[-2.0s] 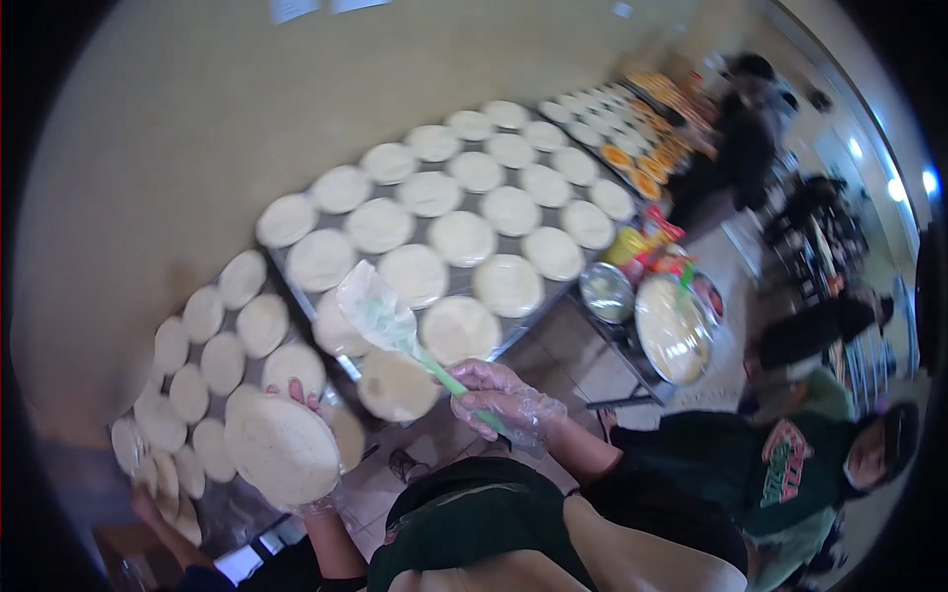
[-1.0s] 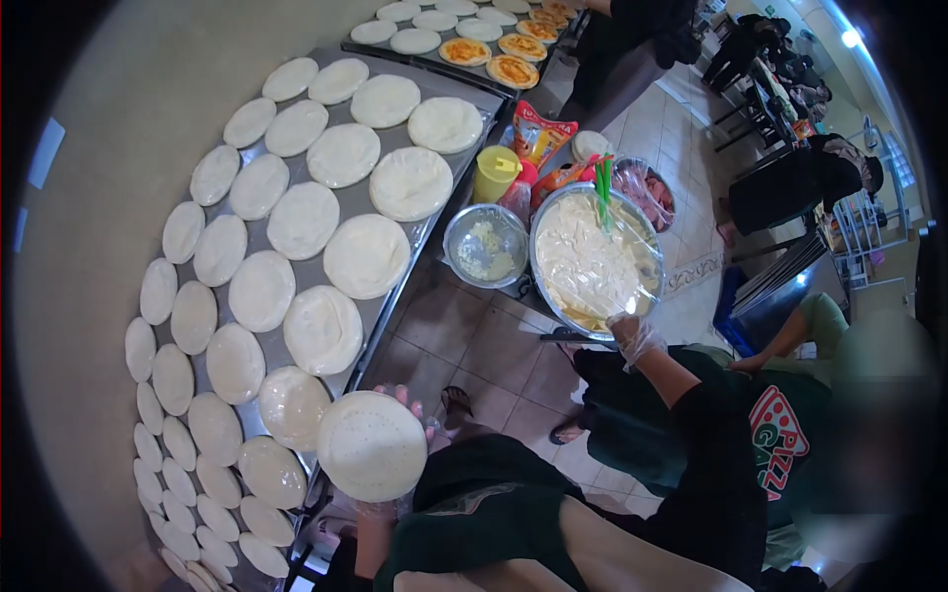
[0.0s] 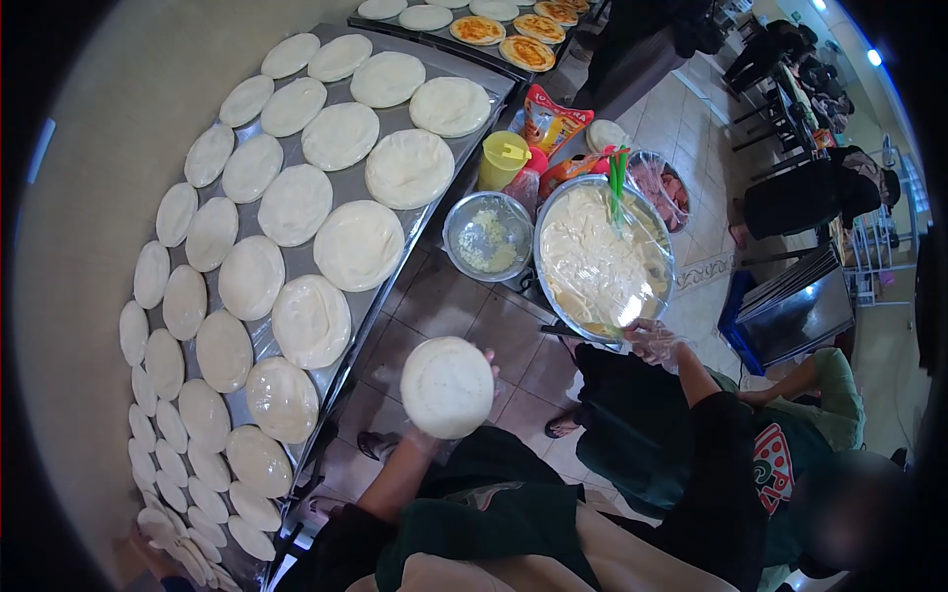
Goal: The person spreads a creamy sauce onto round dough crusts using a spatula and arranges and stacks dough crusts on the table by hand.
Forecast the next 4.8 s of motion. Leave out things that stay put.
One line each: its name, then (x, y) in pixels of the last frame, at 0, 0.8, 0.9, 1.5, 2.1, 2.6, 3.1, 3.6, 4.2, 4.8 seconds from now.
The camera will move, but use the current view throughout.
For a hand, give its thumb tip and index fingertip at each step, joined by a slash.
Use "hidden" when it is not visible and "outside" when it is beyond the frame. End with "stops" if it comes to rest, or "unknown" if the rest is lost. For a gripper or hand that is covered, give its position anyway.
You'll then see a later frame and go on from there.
light green spatula: (613, 330) (498, 337) (487, 345) (619, 343) (595, 337) (590, 334) (588, 322) (581, 318) (587, 321) (519, 346)
round dough crust: (447, 386) (471, 315) (459, 317) (397, 399) (404, 413) (408, 415) (413, 418) (427, 407) (514, 324) (484, 337)
left hand: (425, 359)/(470, 345) (447, 292)/(482, 277) (435, 295)/(470, 279) (370, 372)/(412, 345) (377, 385)/(419, 361) (383, 384)/(428, 364) (389, 388)/(433, 369) (402, 382)/(447, 366) (503, 306)/(526, 300) (466, 312)/(500, 299)
right hand: (624, 335)/(624, 336) (538, 381)/(536, 368) (534, 394)/(528, 380) (642, 351)/(639, 345) (596, 350)/(597, 351) (602, 350)/(596, 350) (606, 335)/(604, 328) (597, 331)/(595, 328) (605, 338)/(605, 335) (559, 380)/(553, 369)

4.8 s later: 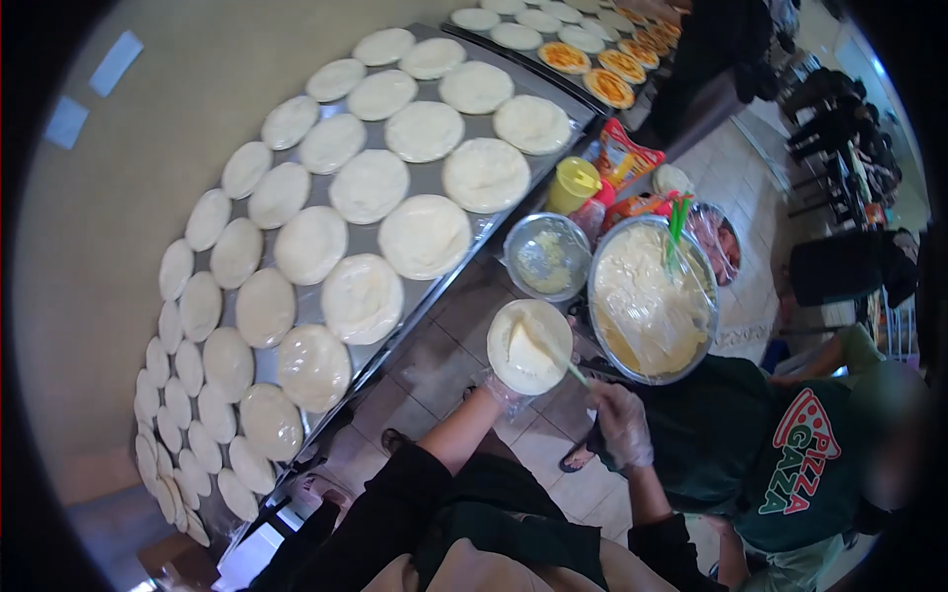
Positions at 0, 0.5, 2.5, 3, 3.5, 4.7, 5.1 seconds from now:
light green spatula: (563, 360) (373, 431) (215, 477) (206, 502) (239, 520) (222, 502) (241, 544)
round dough crust: (530, 346) (344, 434) (230, 541) (266, 510) (254, 533) (262, 536) (247, 516)
left hand: (518, 319)/(552, 313) (306, 409)/(345, 379) (219, 545)/(213, 508) (252, 514)/(250, 478) (244, 535)/(239, 494) (245, 538)/(243, 493) (255, 495)/(222, 489)
right hand: (595, 400)/(592, 388) (431, 469)/(415, 454) (258, 483)/(224, 487) (233, 493)/(210, 505) (273, 513)/(238, 524) (262, 508)/(232, 505) (283, 551)/(256, 550)

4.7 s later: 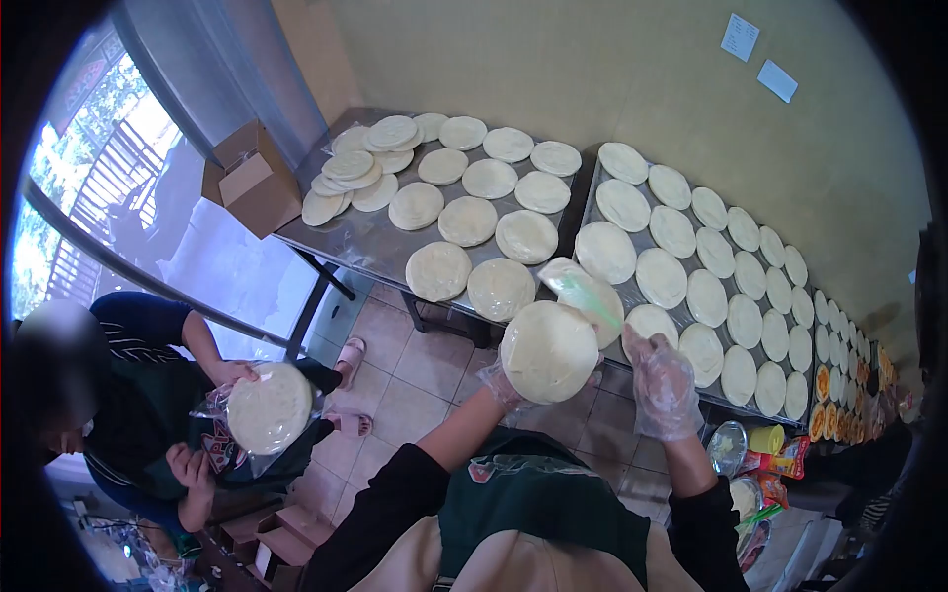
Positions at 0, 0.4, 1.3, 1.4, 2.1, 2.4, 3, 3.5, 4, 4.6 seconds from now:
light green spatula: (601, 311) (586, 347) (596, 345) (591, 346) (545, 295) (458, 306) (430, 215) (457, 195) (488, 202) (494, 208)
round dough crust: (548, 352) (515, 316) (491, 315) (492, 316) (466, 333) (454, 303) (399, 243) (379, 236) (349, 255) (379, 257)
left hand: (561, 340)/(587, 323) (557, 326)/(550, 288) (531, 315)/(521, 277) (532, 315)/(519, 276) (513, 333)/(493, 291) (462, 290)/(473, 264) (399, 224)/(422, 208) (375, 225)/(397, 210) (342, 240)/(363, 231) (338, 264)/(360, 253)
right hand: (638, 363)/(626, 331) (641, 402)/(625, 374) (645, 400)/(630, 375) (641, 402)/(627, 377) (599, 339)/(584, 317) (534, 320)/(497, 307) (471, 244)/(454, 221) (483, 227)/(478, 211) (503, 242)/(505, 230) (508, 247)/(510, 235)

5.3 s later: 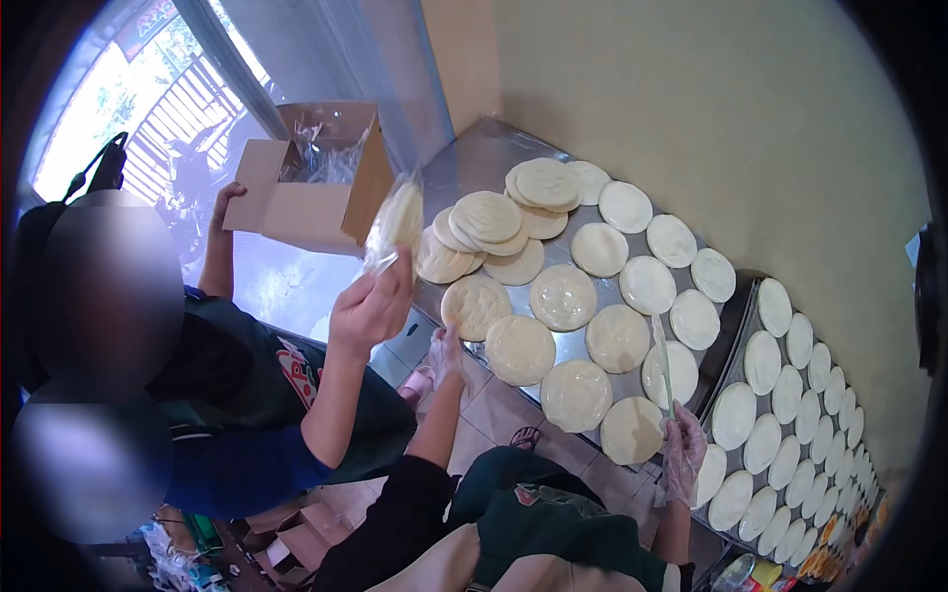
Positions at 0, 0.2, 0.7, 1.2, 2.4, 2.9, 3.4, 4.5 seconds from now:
light green spatula: (665, 367) (659, 364) (667, 362) (653, 363) (635, 329) (621, 310) (631, 315) (621, 307)
round dough crust: (476, 308) (475, 305) (464, 246) (434, 251) hidden hidden hidden hidden
round dough crust: (487, 216) (487, 216) (487, 216) (490, 222) (387, 242) (387, 227) (387, 227) hidden
round dough crust: hidden hidden hidden hidden (464, 229) (464, 229) (444, 251) (373, 220)
left hand: (452, 322)/(449, 328) (454, 305)/(445, 310) (430, 243)/(436, 240) (481, 213)/(457, 220) (366, 238)/(353, 247) (451, 245)/(422, 253) (434, 251)/(432, 266) (382, 233)/(349, 245)
right hand: (669, 424)/(675, 405) (667, 423)/(672, 404) (671, 420)/(677, 403) (655, 422)/(661, 403) (643, 392)/(648, 373) (627, 367)/(633, 350) (633, 375)/(641, 357) (624, 361)/(633, 347)

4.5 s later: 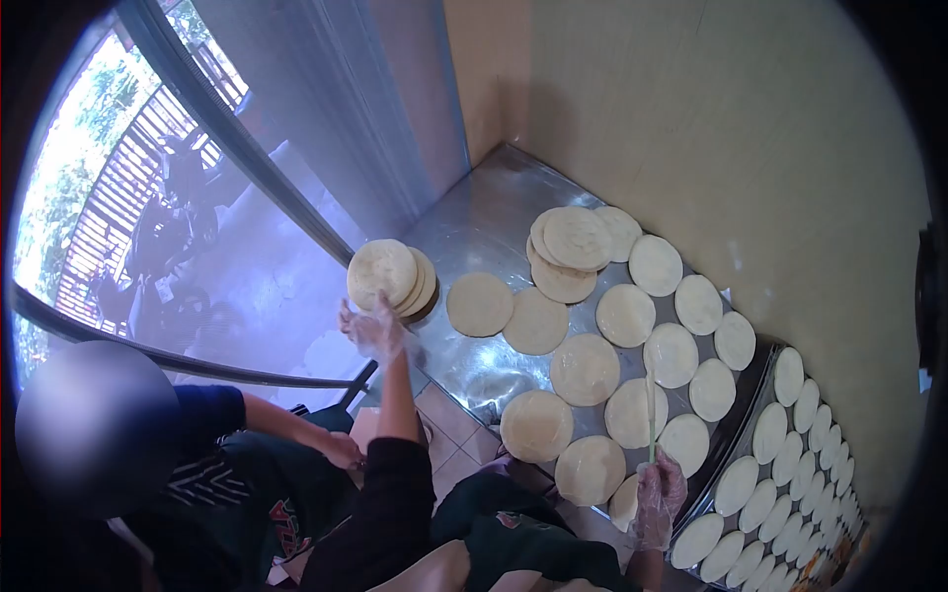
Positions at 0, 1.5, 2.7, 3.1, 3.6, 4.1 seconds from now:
light green spatula: (652, 410) (641, 406) (617, 375) (610, 365) (607, 367) (613, 379)
round dough crust: (576, 237) (577, 239) (523, 169) (497, 185) (475, 206) (475, 206)
round dough crust: (563, 241) (561, 236) (512, 168) stops
round dough crust: hidden hidden (585, 246) (585, 246) (585, 246) (597, 264)
left hand: (392, 296)/(355, 305) (575, 245)/(541, 252) (518, 178)/(510, 182) (482, 186)/(480, 186) (481, 210)/(463, 206) (584, 253)/(571, 239)
right hand: (647, 467)/(657, 452) (637, 469)/(647, 450) (591, 434)/(606, 422) (581, 425)/(595, 412) (580, 422)/(595, 410) (581, 433)/(596, 423)

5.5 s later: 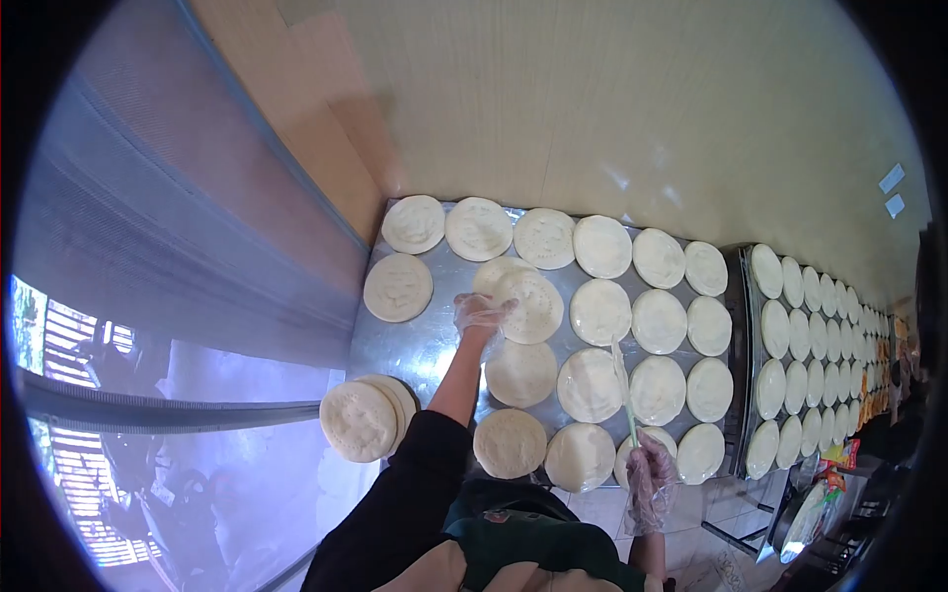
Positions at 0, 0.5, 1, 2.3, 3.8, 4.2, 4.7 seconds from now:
light green spatula: (627, 397) (647, 407) (637, 410) (630, 413) (619, 431) (590, 422) (583, 412)
round dough crust: (358, 420) (358, 420) (358, 420) (358, 420) (363, 416) (376, 408) (382, 335)
round dough crust: (527, 306) (534, 308) (527, 309) (465, 299) stops
round dough crust: (504, 286) (511, 290) (513, 290) (535, 304) stops
left hand: (513, 306)/(484, 301) (521, 318)/(493, 309) (508, 313)/(499, 314) (462, 312)/(434, 297) (372, 401)/(328, 400) (359, 394)/(343, 390) (356, 339)/(346, 330)
right hand: (632, 455)/(638, 436) (654, 468)/(660, 448) (648, 467)/(654, 447) (641, 474)/(645, 454) (635, 480)/(638, 460) (614, 477)/(615, 459) (606, 470)/(606, 452)

